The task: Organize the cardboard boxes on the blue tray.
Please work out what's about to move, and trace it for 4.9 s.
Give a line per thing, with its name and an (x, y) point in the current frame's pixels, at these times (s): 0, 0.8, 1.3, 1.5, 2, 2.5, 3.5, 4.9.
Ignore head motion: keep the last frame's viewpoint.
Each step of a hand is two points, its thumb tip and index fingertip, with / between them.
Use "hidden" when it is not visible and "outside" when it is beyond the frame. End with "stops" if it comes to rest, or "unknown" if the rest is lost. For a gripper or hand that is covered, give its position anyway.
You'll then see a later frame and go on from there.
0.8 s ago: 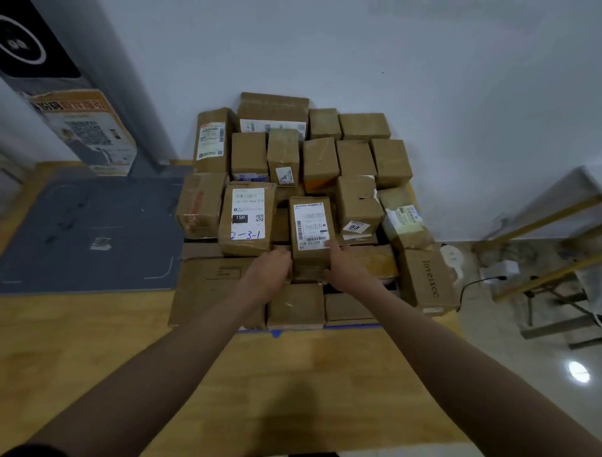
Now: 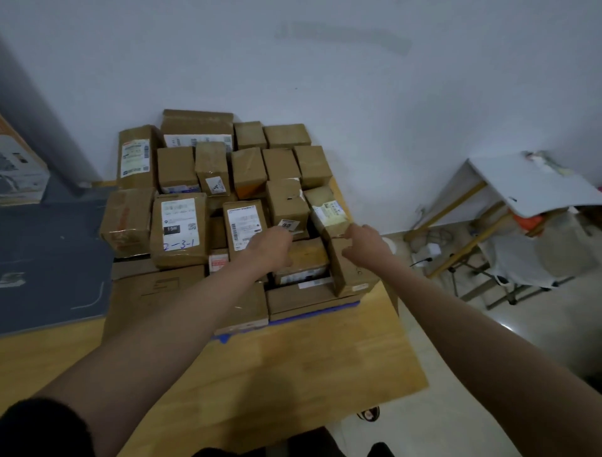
left hand: (288, 257)/(285, 252) (342, 252)/(334, 243) (343, 231)/(332, 214) (340, 233)/(330, 215) (346, 230)/(333, 209) (342, 229)/(331, 210) (352, 238)/(331, 203) (326, 185)/(318, 161)
right hand: (346, 248)/(349, 235) (361, 251)/(365, 244) (357, 224)/(350, 219) (356, 225)/(349, 217) (351, 230)/(345, 243) (348, 221)/(340, 241) (360, 250)/(357, 246) (333, 202)/(326, 205)

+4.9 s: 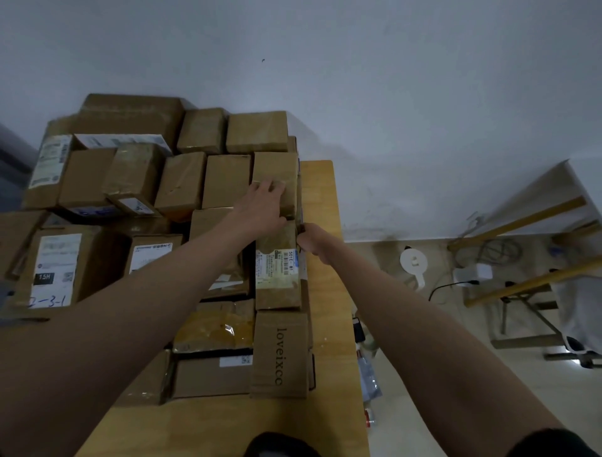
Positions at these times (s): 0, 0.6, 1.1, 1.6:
left hand: (284, 219)/(282, 179) (287, 271)/(279, 241) (286, 295)/(280, 269) (272, 355)/(280, 317)
right hand: (299, 239)/(293, 240) (306, 297)/(304, 297) (323, 334)/(327, 330) (319, 374)/(323, 373)

